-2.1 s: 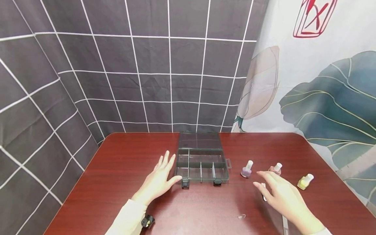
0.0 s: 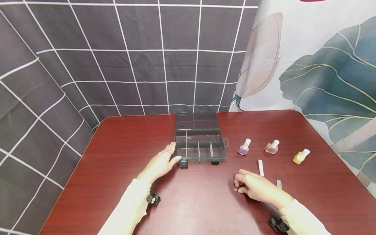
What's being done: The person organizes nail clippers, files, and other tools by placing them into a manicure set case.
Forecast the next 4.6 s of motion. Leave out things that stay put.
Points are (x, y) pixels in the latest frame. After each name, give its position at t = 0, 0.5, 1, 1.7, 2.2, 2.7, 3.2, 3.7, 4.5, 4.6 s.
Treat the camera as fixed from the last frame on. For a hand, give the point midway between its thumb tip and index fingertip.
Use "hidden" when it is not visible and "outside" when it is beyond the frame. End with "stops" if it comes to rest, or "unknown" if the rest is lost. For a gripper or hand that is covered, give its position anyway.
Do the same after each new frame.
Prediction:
small clear nail tip: (237, 189) hidden hidden (234, 175) (228, 165) (219, 158) (212, 154) (200, 151) (183, 152) (183, 152)
right hand: (241, 191) (238, 191) (242, 191) (239, 177) (235, 168) (224, 161) (217, 158) (205, 154) (188, 155) (187, 155)

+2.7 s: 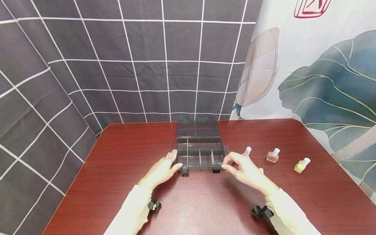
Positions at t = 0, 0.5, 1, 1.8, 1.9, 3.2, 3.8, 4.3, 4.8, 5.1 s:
small clear nail tip: (220, 164) (213, 160) (201, 157) (185, 158) (184, 158) hidden hidden hidden hidden hidden
right hand: (225, 167) (218, 164) (206, 161) (189, 161) (189, 161) (194, 159) (215, 162) (228, 165) (244, 165) (252, 165)

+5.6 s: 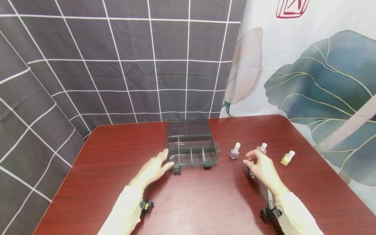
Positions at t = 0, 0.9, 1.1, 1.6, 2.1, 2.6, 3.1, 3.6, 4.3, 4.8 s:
silver nail clipper: (251, 174) (251, 170) (250, 167) (248, 166) (234, 160) (225, 155) (216, 151) (203, 150) (189, 150) (183, 151)
right hand: (249, 160) (254, 169) (254, 170) (253, 170) (239, 163) (229, 158) (219, 154) (205, 153) (191, 153) (185, 152)

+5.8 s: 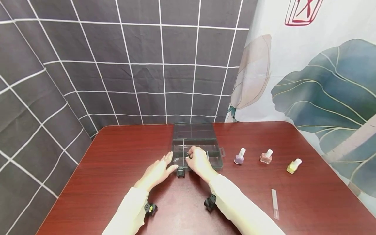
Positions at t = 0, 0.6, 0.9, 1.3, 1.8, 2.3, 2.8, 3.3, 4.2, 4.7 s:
translucent nail file: (276, 204) (276, 204) (276, 204) (276, 204) (276, 204) (276, 204) (276, 204) (276, 204) (278, 207) (273, 195)
right hand: (191, 158) (196, 156) (201, 156) (209, 157) (220, 159) (236, 162) (254, 169) (267, 176) (278, 197) (275, 194)

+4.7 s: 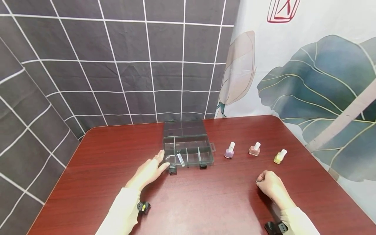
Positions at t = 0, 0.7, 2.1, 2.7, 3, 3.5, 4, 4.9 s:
translucent nail file: (258, 183) (251, 175) (212, 155) (208, 151) (203, 148) (191, 142) (185, 145) (188, 149)
right hand: (263, 184) (254, 172) (216, 152) (204, 144) (199, 141) (191, 139) (186, 142) (188, 141)

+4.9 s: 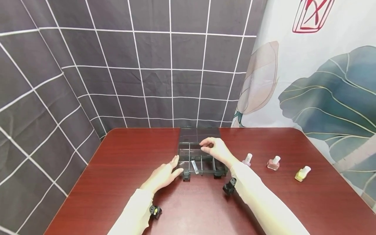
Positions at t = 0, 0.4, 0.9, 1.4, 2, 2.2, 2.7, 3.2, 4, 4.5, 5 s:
purple nail polish bottle: (247, 161) (247, 161) (247, 161) (247, 161) (247, 161) (247, 161) (245, 162) (244, 159) (234, 152) (219, 146) (211, 144)
right hand: (204, 148) (208, 148) (219, 153) (236, 162) (254, 166) (254, 165) (250, 165) (247, 164) (238, 157) (226, 151) (217, 149)

